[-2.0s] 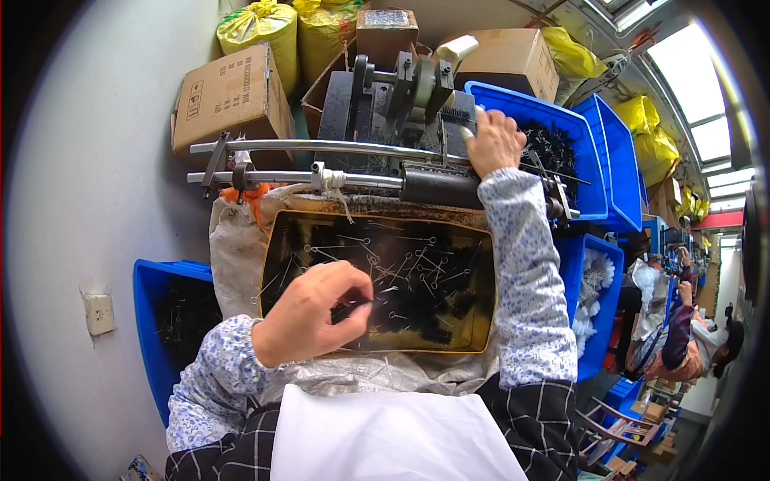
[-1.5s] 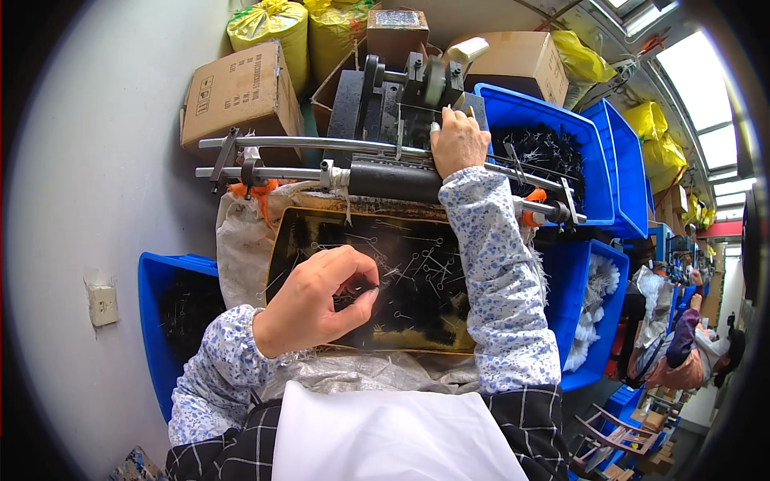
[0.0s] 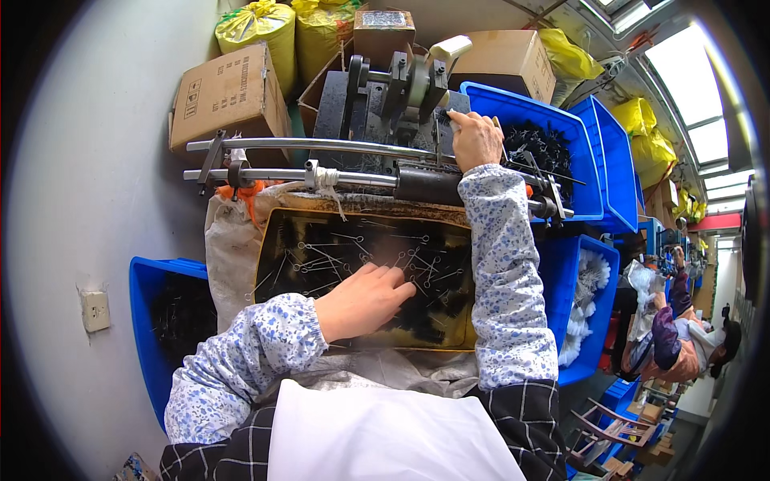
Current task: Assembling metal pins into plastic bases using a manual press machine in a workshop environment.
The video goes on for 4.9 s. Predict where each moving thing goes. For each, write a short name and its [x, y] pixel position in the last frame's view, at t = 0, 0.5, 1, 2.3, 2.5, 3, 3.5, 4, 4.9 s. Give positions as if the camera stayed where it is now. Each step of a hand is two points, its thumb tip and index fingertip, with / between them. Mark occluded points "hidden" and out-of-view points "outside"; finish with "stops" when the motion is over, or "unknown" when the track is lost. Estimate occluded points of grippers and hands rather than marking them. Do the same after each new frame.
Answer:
sliding carriage with black sleeve: [436, 185] [437, 186] [392, 182] [438, 185] [438, 185] [435, 186] [408, 184] [437, 186] [437, 186]
black wire-stem brush: [445, 117] [452, 121] [413, 116] hidden hidden hidden hidden hidden hidden
black wire-stem brush: hidden [376, 294] [368, 277] [449, 118] [446, 115] [451, 117] [425, 115] hidden hidden
black wire-stem brush: hidden hidden hidden hidden hidden [360, 281] [363, 270] [391, 253] [445, 117]
left hand: [395, 307]/[407, 292] [380, 306]/[386, 292] [373, 289]/[377, 275] [381, 316]/[395, 299] [383, 323]/[393, 308] [360, 296]/[371, 278] [356, 282]/[366, 264] [383, 261]/[392, 246] [404, 333]/[420, 321]
right hand: [457, 125]/[451, 113] [466, 137]/[478, 124] [433, 130]/[445, 115] [458, 125]/[458, 118] [457, 124]/[454, 115] [461, 134]/[472, 119] [444, 131]/[454, 116] [535, 122]/[534, 113] [455, 123]/[454, 115]

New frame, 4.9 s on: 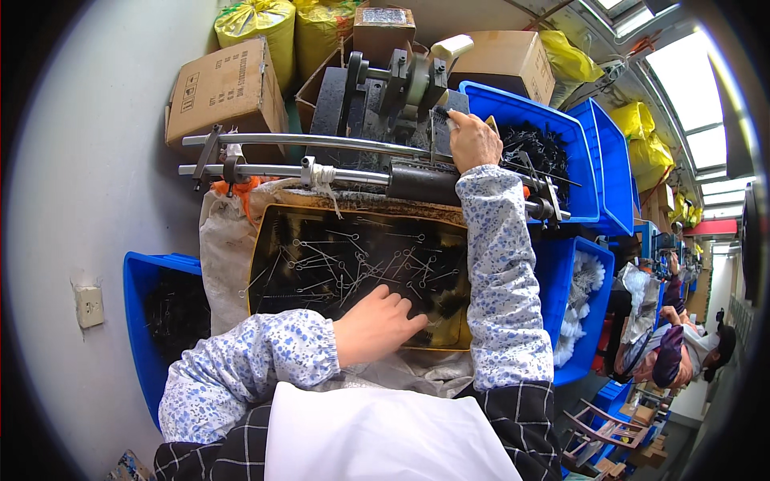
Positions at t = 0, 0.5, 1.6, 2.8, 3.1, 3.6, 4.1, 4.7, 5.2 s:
sliding carriage with black sleeve: [431, 184] [431, 184] [416, 183] [430, 183] [430, 183] [424, 184] [409, 183] [435, 186] [435, 186]
black wire-stem brush: hidden hidden [373, 261] [443, 116] [439, 113] [444, 116] [430, 115] hidden hidden
black wire-stem brush: hidden hidden hidden hidden hidden [389, 305] [378, 291] [393, 251] [448, 116]
left hand: [398, 332]/[414, 320] [390, 327]/[390, 306] [365, 278]/[374, 254] [404, 341]/[412, 332] [406, 338]/[418, 327] [383, 315]/[400, 297] [374, 296]/[395, 283] [393, 257]/[395, 243] [390, 316]/[400, 304]
right hand: [453, 122]/[451, 113] [452, 121]/[448, 111] [449, 131]/[460, 118] [453, 123]/[455, 114] [453, 123]/[447, 109] [454, 133]/[466, 118] [443, 131]/[454, 116] [504, 140]/[504, 129] [461, 124]/[459, 120]

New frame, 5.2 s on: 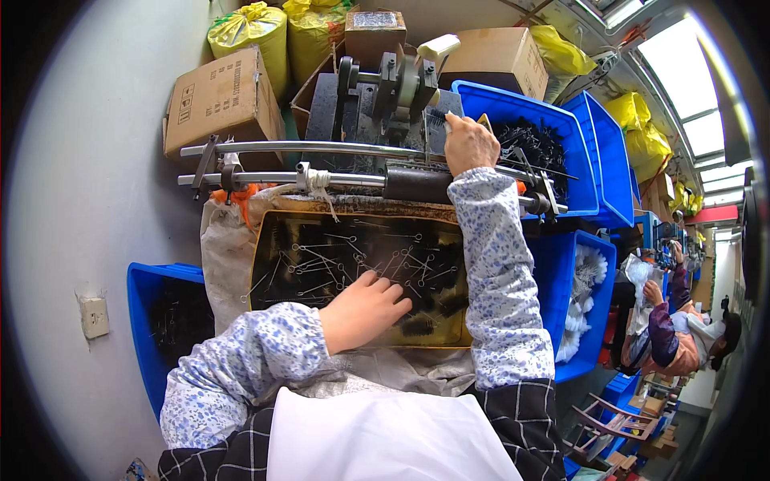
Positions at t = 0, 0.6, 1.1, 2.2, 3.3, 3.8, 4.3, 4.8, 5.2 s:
black wire-stem brush: hidden hidden [403, 301] [386, 282] [374, 251] [386, 255] [375, 270] [406, 236] [448, 124]
left hand: [390, 316]/[399, 304] [391, 330]/[403, 313] [396, 311]/[404, 296] [389, 295]/[394, 277] [378, 262]/[382, 247] [386, 265]/[388, 252] [380, 281]/[381, 269] [396, 251]/[396, 239] [374, 333]/[396, 317]
right hand: [452, 123]/[451, 119] [447, 123]/[444, 114] [441, 116]/[438, 106] [441, 117]/[435, 105] [453, 130]/[458, 119] [485, 115]/[478, 109] [498, 124]/[493, 121] [436, 230]/[430, 213] [461, 133]/[461, 126]

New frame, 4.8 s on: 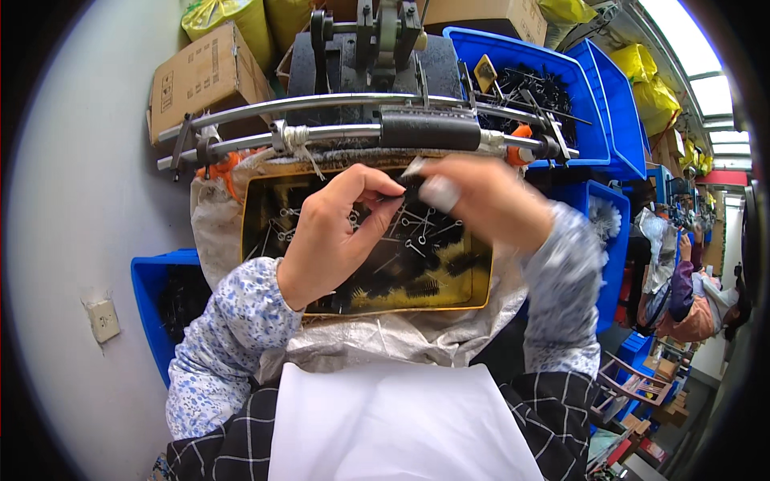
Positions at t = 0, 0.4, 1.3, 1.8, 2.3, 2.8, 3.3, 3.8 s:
sliding carriage with black sleeve: [430, 132] [430, 132] [434, 132] [360, 129] [423, 127] stops
black wire-stem brush: [405, 189] [447, 67] [441, 58] [384, 57] hidden hidden hidden hidden
black wire-stem brush: hidden hidden [367, 267] [362, 244] [358, 207] [384, 170] [429, 61] [429, 59]
left hand: [395, 205]/[393, 192] [381, 299]/[404, 279] [361, 274]/[381, 259] [358, 255]/[376, 234] [349, 223]/[363, 200] [371, 191]/[370, 169] [372, 288]/[377, 266] [372, 283]/[377, 265]
right hand: [440, 180]/[433, 162] [462, 76]/[462, 69] [459, 79]/[470, 61] [405, 73]/[416, 57] [471, 62]/[469, 55] [412, 170]/[409, 142] [446, 65]/[443, 59] [450, 72]/[460, 55]

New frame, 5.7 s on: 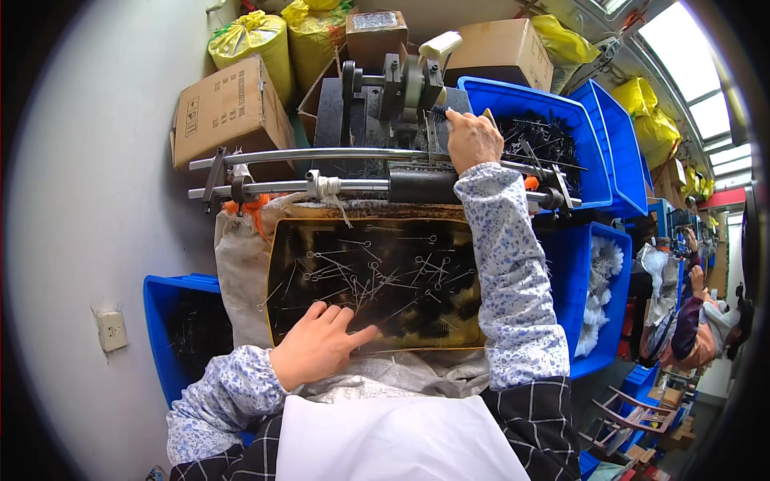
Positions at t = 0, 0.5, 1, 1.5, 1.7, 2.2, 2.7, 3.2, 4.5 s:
sliding carriage with black sleeve: [432, 185] [432, 185] [428, 186] [404, 186] [427, 186] stops
black wire-stem brush: [440, 113] [433, 112] [439, 113] [421, 113] [441, 113] hidden hidden hidden hidden
black wire-stem brush: hidden hidden [354, 304] [354, 283] [348, 268] [366, 264] [364, 272] [409, 171] [434, 111]
left hand: [348, 354]/[374, 328] [356, 343]/[369, 330] [361, 316]/[362, 296] [346, 299]/[360, 276] [333, 281]/[342, 262] [364, 274]/[367, 258] [358, 283]/[364, 267] [318, 315]/[312, 285] [317, 297]/[325, 276]
right hand: [455, 122]/[451, 114] [449, 121]/[442, 112] [454, 128]/[464, 112] [437, 128]/[447, 113] [459, 124]/[463, 115] [519, 109]/[517, 100] [472, 114]/[467, 101] [439, 180]/[430, 165] [446, 120]/[445, 105]

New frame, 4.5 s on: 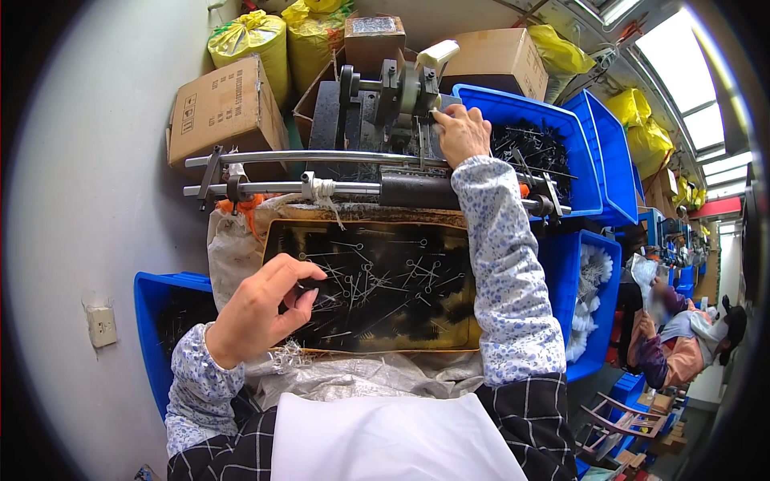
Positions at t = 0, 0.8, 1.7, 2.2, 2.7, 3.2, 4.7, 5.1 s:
sliding carriage with black sleeve: [422, 191] [410, 190] [420, 189] [420, 189] [420, 191] [397, 191] [428, 192] [428, 192]
black wire-stem brush: [313, 285] [303, 264] [366, 206] [424, 119] [435, 120] [414, 121] hidden hidden
black wire-stem brush: hidden hidden hidden hidden [276, 291] [287, 271] [431, 119] [429, 117]
left hand: [310, 298]/[318, 277] [299, 273]/[295, 259] [322, 283]/[312, 266] [294, 343]/[296, 323] [281, 292]/[285, 283] [282, 277]/[287, 265] [300, 326]/[300, 303] [312, 312]/[305, 285]
right hand: [440, 127]/[439, 112] [439, 136]/[449, 122] [392, 199]/[386, 180] [439, 126]/[433, 117] [451, 138]/[462, 121] [431, 136]/[441, 123] [440, 127]/[442, 120] [441, 127]/[439, 115]

